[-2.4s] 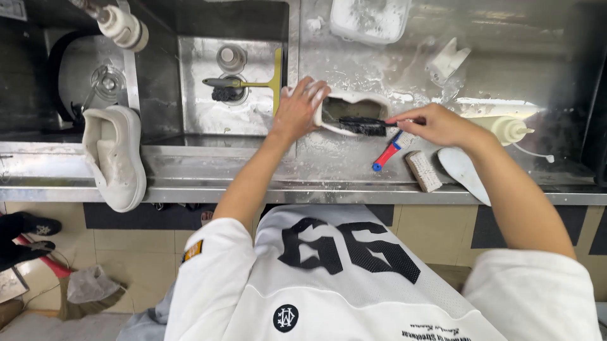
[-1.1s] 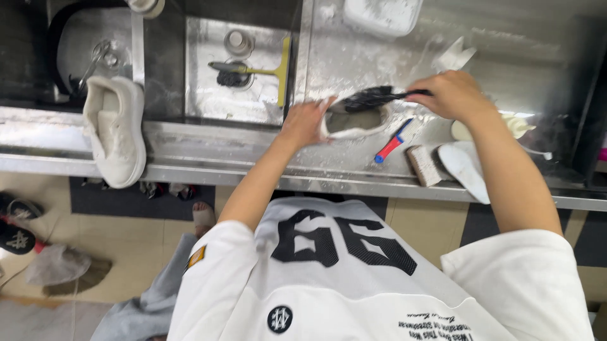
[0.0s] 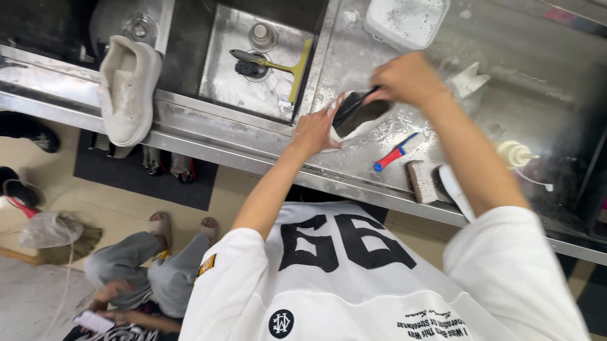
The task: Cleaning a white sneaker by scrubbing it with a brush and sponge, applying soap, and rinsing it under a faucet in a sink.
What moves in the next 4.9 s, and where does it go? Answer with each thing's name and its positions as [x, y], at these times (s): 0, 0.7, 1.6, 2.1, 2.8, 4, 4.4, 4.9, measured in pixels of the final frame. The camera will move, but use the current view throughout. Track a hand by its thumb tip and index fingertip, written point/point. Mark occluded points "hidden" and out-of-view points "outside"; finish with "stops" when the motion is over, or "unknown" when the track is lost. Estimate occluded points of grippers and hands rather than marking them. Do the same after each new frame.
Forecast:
white sneaker: [360, 114] [349, 120] [357, 118] [358, 114] [376, 101] [360, 107] stops
black scrubbing brush: [357, 102] [413, 24] [347, 113] [359, 130] [342, 107] [361, 100] [395, 96] [364, 100]
left hand: [345, 151]/[343, 91] [316, 129]/[314, 89] [332, 105]/[346, 80] [324, 106]/[341, 77] [328, 103]/[338, 73] [347, 118]/[363, 84] [331, 124]/[356, 82] [336, 126]/[360, 81]
right hand: [365, 107]/[388, 91] [420, 56]/[434, 35] [358, 138]/[354, 125] [373, 151]/[368, 141] [344, 136]/[344, 126] [372, 105]/[380, 102] [407, 102]/[425, 98] [375, 105]/[406, 98]

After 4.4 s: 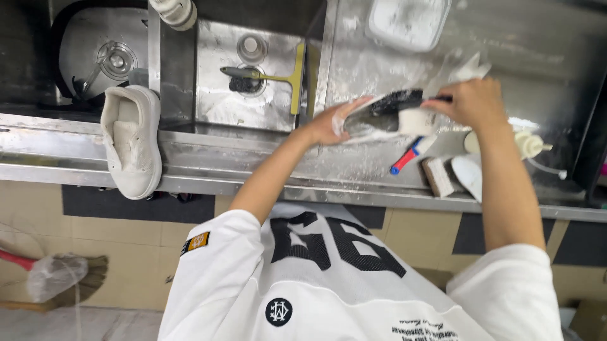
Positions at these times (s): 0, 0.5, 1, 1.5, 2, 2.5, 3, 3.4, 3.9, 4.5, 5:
white sneaker: [384, 117] [379, 119] [369, 123] [378, 114] [385, 123] [388, 134] [381, 134] [378, 137] [382, 131] [390, 121] [391, 104]
black scrubbing brush: [408, 100] [377, 108] [372, 118] [387, 113] [337, 150] [352, 150] [352, 154] [402, 167] [363, 145] [361, 133] [350, 87]
left hand: [348, 138]/[372, 95] [353, 138]/[375, 93] [353, 135]/[374, 91] [353, 162]/[345, 108] [343, 134]/[343, 107] [339, 133]/[342, 121] [331, 133]/[345, 113] [325, 138]/[351, 115] [342, 121]/[356, 109] [351, 122]/[351, 101] [347, 134]/[341, 102]
right hand: [422, 106]/[437, 98] [390, 113]/[420, 101] [379, 122]/[397, 118] [415, 117]/[425, 108] [327, 160]/[314, 155] [329, 160]/[334, 163] [337, 174]/[350, 184] [416, 191]/[412, 181] [377, 159]/[368, 149] [371, 153]/[367, 142] [361, 115]/[357, 93]

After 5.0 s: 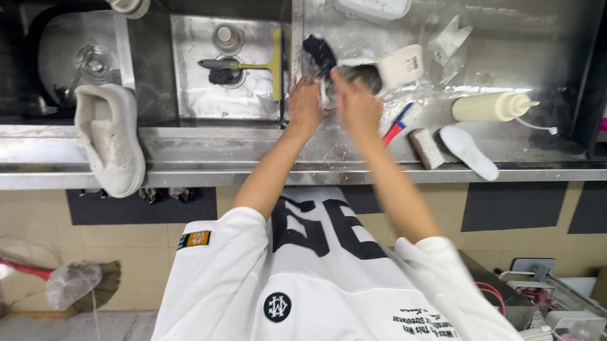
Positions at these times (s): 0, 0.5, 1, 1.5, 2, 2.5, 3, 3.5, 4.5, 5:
white sneaker: [372, 78] [359, 90] [362, 91] [364, 107] [362, 112] [358, 105] [359, 112] [360, 113] [345, 113] [244, 73]
black scrubbing brush: [324, 63] [358, 75] [350, 79] [458, 90] [367, 117] [380, 126] [360, 100] [366, 97] [393, 73] [393, 73]
left hand: [330, 114]/[321, 82] [340, 108]/[347, 64] [336, 121]/[344, 62] [351, 140]/[346, 103] [333, 117]/[362, 78] [324, 118]/[345, 73] [331, 135]/[344, 88] [331, 137]/[349, 88] outside [212, 18]/[207, 39]
right hand: [339, 91]/[332, 68] [377, 74]/[393, 66] [362, 79]/[381, 64] [448, 124]/[439, 140] [380, 119]/[371, 117] [399, 139]/[392, 132] [372, 104]/[373, 99] [375, 102]/[383, 98] [371, 128]/[381, 121] [269, 86]/[282, 86]

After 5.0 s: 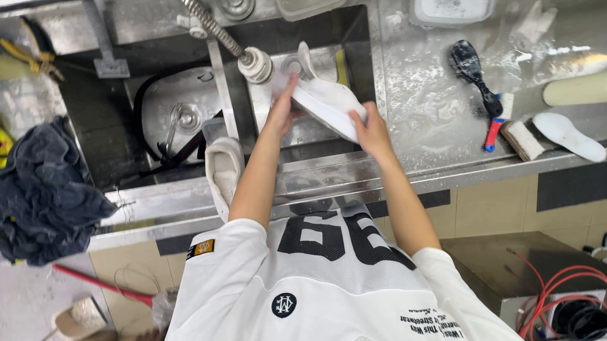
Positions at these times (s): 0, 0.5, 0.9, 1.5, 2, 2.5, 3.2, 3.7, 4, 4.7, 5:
white sneaker: [324, 104] [281, 89] [310, 95] [285, 101] [313, 107] [328, 112] [326, 112] [319, 101] [304, 84] [298, 78] [293, 76]
left hand: [300, 65]/[282, 79] [250, 86]/[236, 92] [279, 60]/[288, 67] [254, 88]/[252, 90] [294, 85]/[285, 97] [286, 79]/[270, 76] [271, 84]/[283, 86] [303, 90]/[294, 88] [284, 102]/[278, 94] [277, 99]/[282, 94] [273, 98]/[283, 101]
right hand: [350, 111]/[360, 109] [310, 80]/[318, 75] [346, 87]/[337, 99] [322, 102]/[316, 102] [325, 95]/[343, 74] [329, 135]/[347, 95] [328, 121]/[344, 88] [316, 103]/[329, 79] [310, 89]/[302, 72] [295, 69]/[292, 58] [296, 59]/[296, 51]

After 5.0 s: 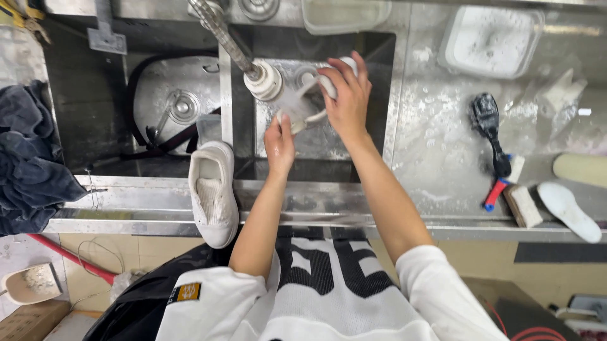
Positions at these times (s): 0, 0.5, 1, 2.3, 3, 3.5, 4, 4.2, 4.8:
white sneaker: [311, 97] [299, 113] [280, 122] [328, 129] [323, 110] [312, 121] [322, 113] [321, 108] [311, 112]
left hand: [284, 115]/[294, 119] [261, 109]/[248, 100] [230, 123]/[226, 112] [313, 106]/[312, 112] [289, 110]/[306, 122] [305, 96]/[298, 96] [306, 105]/[299, 110] [306, 111]/[307, 112] [315, 93]/[310, 104]
right hand: [318, 81]/[319, 73] [341, 86]/[335, 81] [320, 91]/[311, 101] [332, 150]/[344, 132] [319, 123]/[341, 119] [314, 132]/[325, 130] [308, 123]/[327, 127] [314, 117]/[324, 119] [317, 115]/[308, 124]

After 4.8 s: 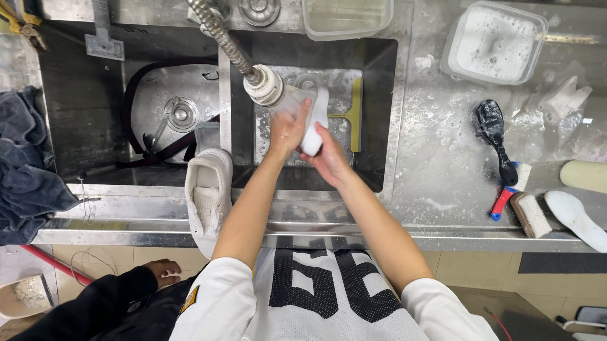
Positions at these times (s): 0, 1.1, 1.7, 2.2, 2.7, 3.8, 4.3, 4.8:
white sneaker: [309, 118] [315, 125] [340, 140] [342, 145] [306, 129] [301, 109] [301, 103] [299, 116]
left hand: [313, 99]/[308, 110] [310, 116]/[295, 134] [297, 102]/[306, 96] [290, 105]/[301, 106] [243, 96]/[255, 92] [288, 116]/[277, 113] [283, 126]/[278, 109] [254, 140]/[254, 120]
right hand: [315, 121]/[305, 130] [318, 92]/[338, 97] [358, 147]/[372, 125] [352, 163]/[375, 135] [347, 122]/[347, 108] [307, 111]/[299, 89] [305, 93]/[303, 78] [341, 77]/[334, 75]

